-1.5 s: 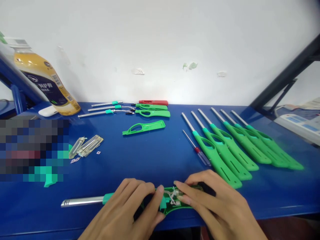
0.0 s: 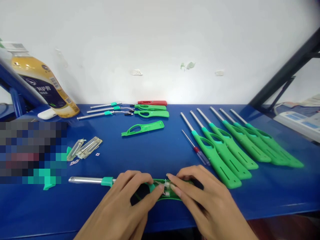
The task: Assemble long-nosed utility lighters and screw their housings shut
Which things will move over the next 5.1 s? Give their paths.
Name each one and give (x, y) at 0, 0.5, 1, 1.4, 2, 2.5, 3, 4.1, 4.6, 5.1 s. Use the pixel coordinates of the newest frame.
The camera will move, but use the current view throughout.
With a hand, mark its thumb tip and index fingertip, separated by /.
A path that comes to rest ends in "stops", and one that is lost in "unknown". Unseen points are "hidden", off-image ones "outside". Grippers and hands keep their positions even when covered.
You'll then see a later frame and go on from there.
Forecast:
green long-nosed lighter: (153, 187) (151, 187) (150, 188) (151, 187) (146, 187) (139, 190) (135, 191) (138, 190) stops
green housing cover half: (145, 128) (145, 128) (145, 128) (145, 128) (145, 128) (142, 128) (152, 131) (158, 172) (163, 180) (151, 209)
left hand: (136, 195)/(166, 187) (138, 195)/(159, 191) (129, 200)/(160, 190) (129, 202)/(163, 187) (136, 196)/(164, 186) (136, 191)/(154, 180) (108, 176)/(123, 158) (126, 185)/(145, 182) (126, 182)/(144, 182) (118, 188)/(143, 188)
right hand: (178, 187)/(166, 177) (180, 191)/(177, 202) (180, 191)/(174, 200) (179, 195)/(173, 197) (201, 180)/(189, 175) (162, 136)/(151, 127) (168, 137)/(152, 128) (165, 193)/(158, 171) (168, 197)/(158, 185) (169, 187)/(163, 194)

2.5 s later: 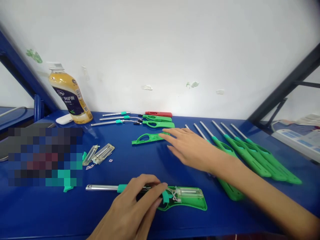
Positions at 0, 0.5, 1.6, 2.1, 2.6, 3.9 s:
green housing cover half: (153, 138) (164, 141) (172, 179) (177, 187) (166, 214) (191, 183)
left hand: (150, 196)/(167, 187) (127, 180)/(143, 164) (141, 191)/(158, 189) (140, 188)/(156, 189) (133, 194)/(156, 195) (141, 191)/(154, 175)
right hand: (171, 146)/(160, 137) (179, 147)/(163, 138) (179, 199)/(171, 179) (183, 202)/(170, 192) (182, 194)/(175, 201) (199, 173)/(202, 185)

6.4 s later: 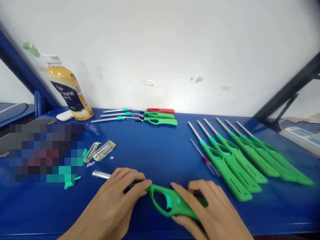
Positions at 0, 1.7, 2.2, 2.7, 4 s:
green long-nosed lighter: (159, 197) (160, 186) (157, 187) (154, 188) (160, 184)
green housing cover half: (178, 203) (182, 190) (179, 189) (176, 189) (181, 188)
left hand: (131, 185)/(153, 185) (125, 185)/(152, 177) unknown

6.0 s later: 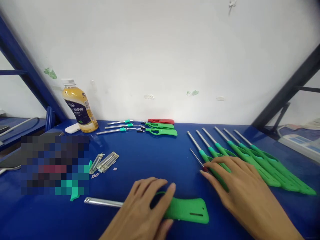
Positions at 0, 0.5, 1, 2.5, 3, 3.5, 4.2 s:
red-handled screwdriver: (204, 167) (206, 167) (202, 173) (202, 181) (202, 181) (212, 184) (243, 193)
left hand: (163, 208)/(175, 187) (115, 166)/(117, 169) (108, 161)/(111, 163) (113, 160)/(117, 161) (116, 159)/(115, 164) (173, 183)/(187, 188) (183, 196)/(194, 204)
right hand: (208, 174)/(206, 168) (206, 170)/(202, 165) (207, 176)/(200, 170) (209, 187)/(201, 175) (209, 185)/(203, 179) unknown

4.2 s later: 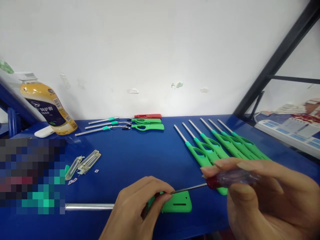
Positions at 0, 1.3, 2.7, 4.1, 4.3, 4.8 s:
green long-nosed lighter: (149, 203) (138, 205) stops
green housing cover half: (165, 202) (160, 199) (159, 196) stops
red-handled screwdriver: (213, 183) (198, 182) (193, 173) (196, 176) stops
left hand: (165, 190)/(175, 197) (178, 204)/(184, 190) (165, 201)/(174, 185) stops
right hand: (226, 175)/(240, 168) (202, 179)/(206, 167) (189, 169)/(187, 157) (194, 172)/(188, 161) (194, 172)/(183, 157) (192, 175)/(189, 161)

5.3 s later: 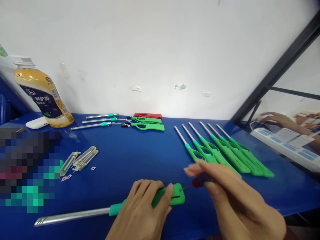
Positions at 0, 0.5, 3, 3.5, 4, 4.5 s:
red-handled screwdriver: (197, 182) (197, 177) (176, 102) stops
green lighter housing shell: (148, 127) (148, 127) (148, 127) (146, 131) (147, 135) (146, 140)
right hand: (198, 176)/(193, 161) (195, 173)/(197, 158) (150, 135)/(142, 133) (152, 135)/(152, 129) (154, 136)/(154, 130) (152, 144)/(151, 137)

